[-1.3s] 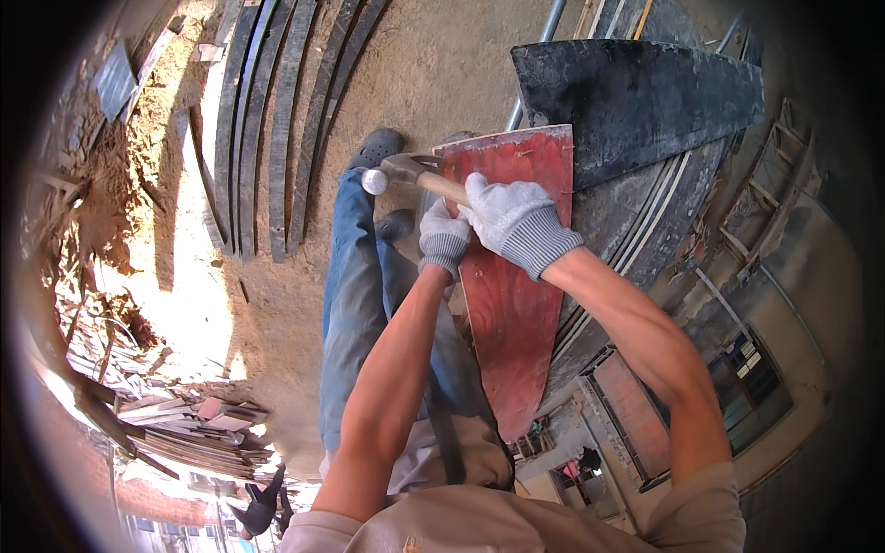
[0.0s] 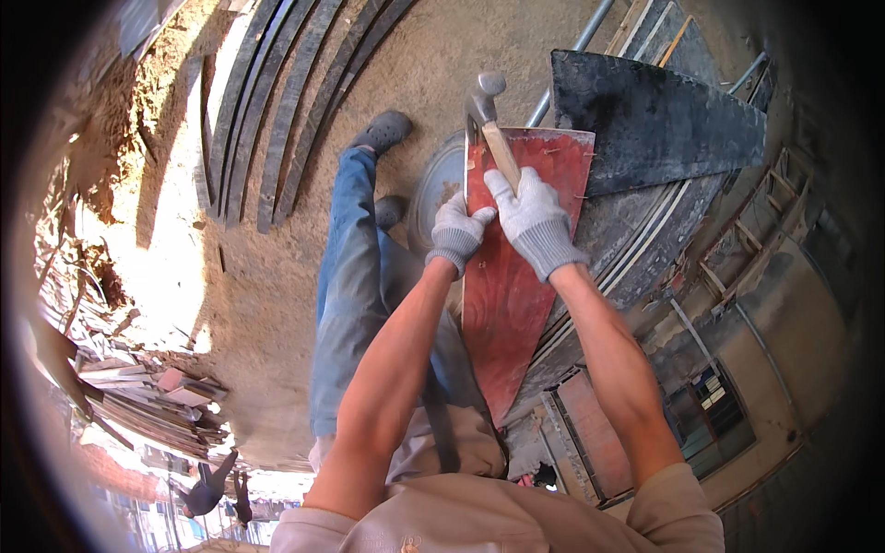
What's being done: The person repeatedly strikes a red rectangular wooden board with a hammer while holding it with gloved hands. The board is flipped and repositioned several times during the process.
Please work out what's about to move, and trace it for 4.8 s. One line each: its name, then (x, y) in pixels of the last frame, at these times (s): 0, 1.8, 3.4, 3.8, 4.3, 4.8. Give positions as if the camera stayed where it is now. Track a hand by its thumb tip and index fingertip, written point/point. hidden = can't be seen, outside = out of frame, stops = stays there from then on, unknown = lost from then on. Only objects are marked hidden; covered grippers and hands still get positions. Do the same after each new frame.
red wooden board: (512, 270) (518, 248) (482, 260) (466, 263) stops
claw hammer with wooden handle: (494, 135) (544, 128) (524, 204) (555, 214) (616, 194) (569, 179)
left hand: (493, 210)/(481, 199) (494, 209)/(484, 198) (447, 223)/(439, 203) (423, 227)/(417, 210) stops
right hand: (490, 176)/(517, 190) (574, 179)/(583, 155) (513, 234)/(530, 233) (540, 233)/(551, 239) (589, 218)/(591, 222) (569, 205)/(578, 213)

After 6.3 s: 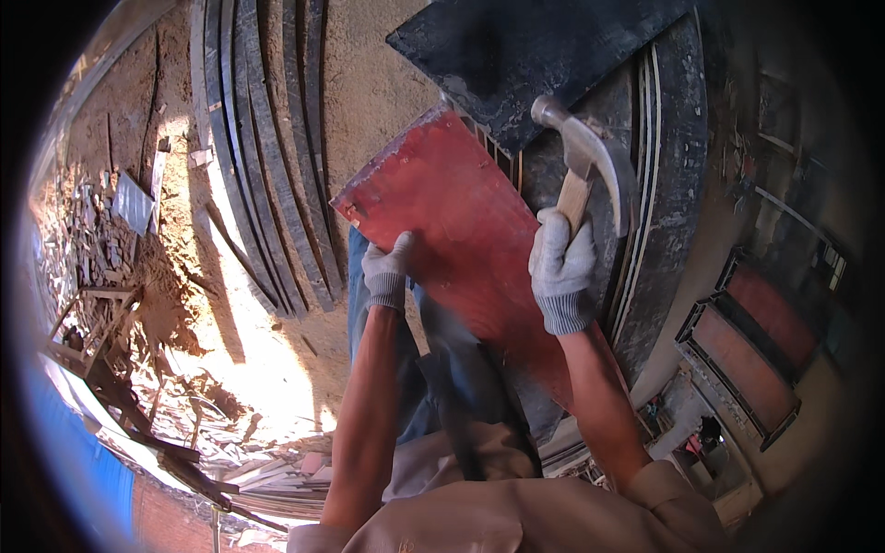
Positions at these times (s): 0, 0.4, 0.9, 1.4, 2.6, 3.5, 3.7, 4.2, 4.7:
red wooden board: (467, 249) (463, 246) (466, 246) (478, 250) (476, 255) (487, 253) (480, 246) (481, 253) (472, 255)
claw hammer with wooden handle: (579, 177) (540, 164) (532, 187) (474, 270) (416, 206) (419, 211) (364, 224) (367, 263) (375, 217)
left hand: (405, 232)/(397, 227) (402, 231)/(395, 228) (400, 230)/(397, 224) (373, 234)/(386, 224) (412, 233)/(408, 225) (410, 240)/(404, 226) (411, 238)/(406, 225) (419, 238)/(409, 229) (420, 233)/(413, 226)
right hand: (539, 205)/(543, 213) (532, 201)/(543, 215) (512, 219)/(532, 223) (479, 299)/(495, 272) (423, 249)/(447, 241) (416, 261)/(409, 280) (384, 249)/(384, 276) (388, 276)/(411, 251) (394, 238)/(424, 216)

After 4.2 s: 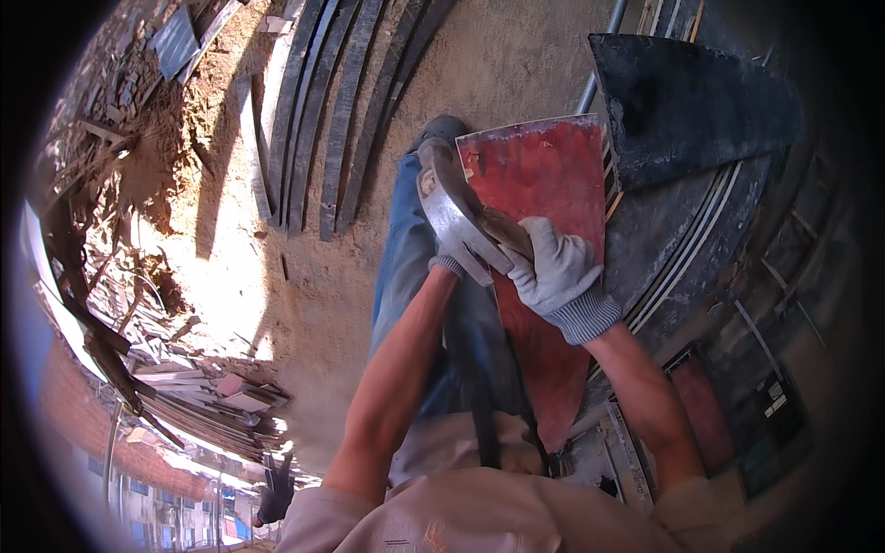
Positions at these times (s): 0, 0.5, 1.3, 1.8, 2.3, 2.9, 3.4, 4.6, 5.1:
red wooden board: (542, 256) (540, 255) (552, 251) (549, 241) (552, 253) (551, 254) (551, 254) (548, 274) (582, 319)
claw hammer with wooden handle: (481, 221) (506, 180) (516, 162) (560, 217) (524, 234) (549, 225) (528, 179) (596, 353) (572, 414)
left hand: (492, 215)/(483, 201) (501, 212)/(494, 202) (509, 210)/(499, 202) (507, 208)/(497, 202) (504, 212)/(493, 209) (498, 212)/(496, 203) (494, 216)/(492, 202) (522, 129)/(499, 126) (671, 107)/(622, 95)
right hand: (505, 245)/(529, 232) (522, 212)/(552, 206) (537, 189)/(569, 184) (564, 236)/(583, 216) (554, 231)/(577, 214) (553, 224)/(579, 206) (547, 221)/(571, 203) (581, 376)/(560, 387) (560, 426)/(539, 416)

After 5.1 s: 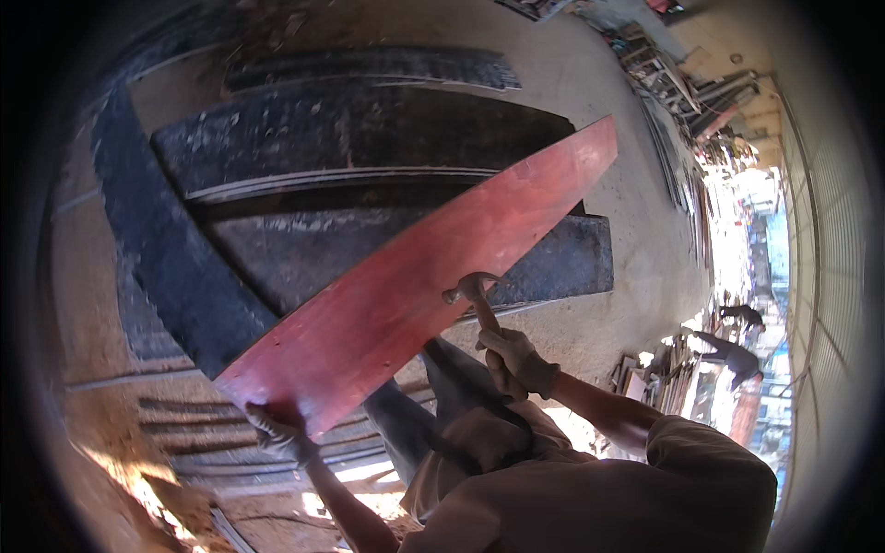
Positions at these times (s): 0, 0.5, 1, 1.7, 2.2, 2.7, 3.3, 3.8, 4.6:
red wooden board: (408, 283) (381, 247) (426, 246) (418, 252) (420, 252) (426, 253) (432, 244) (438, 237) (424, 249)
claw hammer with wooden handle: (481, 304) (552, 273) (494, 188) (475, 209) (475, 193) (480, 165) (509, 208) (488, 205) (470, 283)
left hand: (251, 411)/(266, 408) (142, 366)/(151, 372) (311, 291)/(280, 295) (360, 262)/(324, 269) stops
right hand: (487, 333)/(482, 351) (556, 294)/(547, 312) (498, 210)/(503, 211) (476, 219)/(484, 214) (483, 205)/(493, 201) (485, 178)/(496, 186) (495, 212)/(493, 211) (492, 228)/(496, 228) (490, 270)/(483, 263)

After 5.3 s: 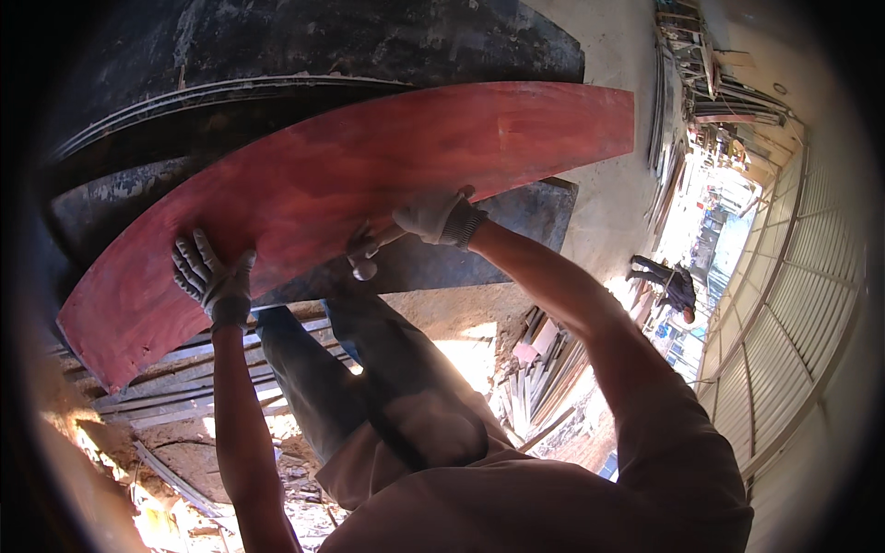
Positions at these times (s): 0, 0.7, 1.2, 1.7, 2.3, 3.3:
red wooden board: (346, 173) (295, 197) (307, 188) (304, 189) (308, 226) (217, 142)
claw hammer with wooden handle: (378, 241) (428, 219) (395, 322) (403, 272) (500, 249) (327, 150)
left hand: (253, 249)/(195, 229) (266, 280)/(265, 276) (257, 261)/(262, 247) (267, 255)/(273, 242) (237, 304)/(250, 307) (141, 159)/(119, 181)
right hand: (407, 226)/(399, 219) (431, 259)/(447, 244) (408, 314)/(418, 280) (427, 282)/(420, 264) (494, 300)/(482, 268) (337, 31)/(344, 61)

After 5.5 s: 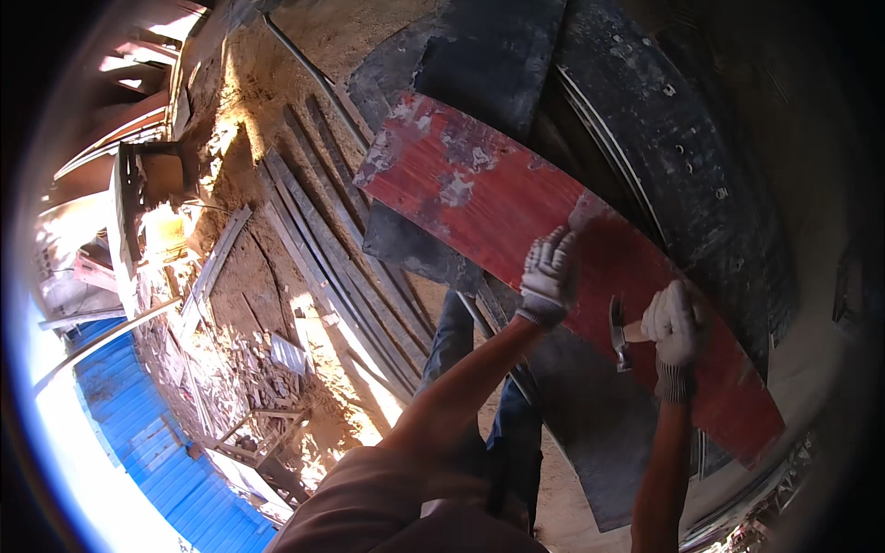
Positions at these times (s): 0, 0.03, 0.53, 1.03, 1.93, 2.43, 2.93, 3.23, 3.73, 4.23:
red wooden board: (574, 249) (565, 240) (496, 206) (497, 204) (506, 216) (510, 223) (512, 226) (512, 223) (507, 210) (487, 199)
claw hammer with wooden handle: (631, 333) (623, 310) (463, 126) (442, 124) (465, 209) (430, 204) (400, 200) (353, 184) (449, 189) (435, 108)
left hand: (579, 258)/(563, 224) (552, 243)/(532, 210) (382, 150)/(393, 168) (404, 152)/(411, 167) (399, 157)/(419, 180) (411, 165)/(426, 186) (407, 163)/(430, 174) (424, 164)/(427, 170) (397, 159)/(415, 178) (401, 127)/(404, 145)
right hand: (677, 304)/(672, 328) (667, 266)/(664, 294) (426, 59)/(440, 74) (431, 88)/(448, 114) (481, 159)/(491, 183) (344, 133)/(364, 148) (387, 145)/(393, 158) (308, 141)/(320, 147) (466, 116)/(483, 149) (408, 40)/(415, 49)

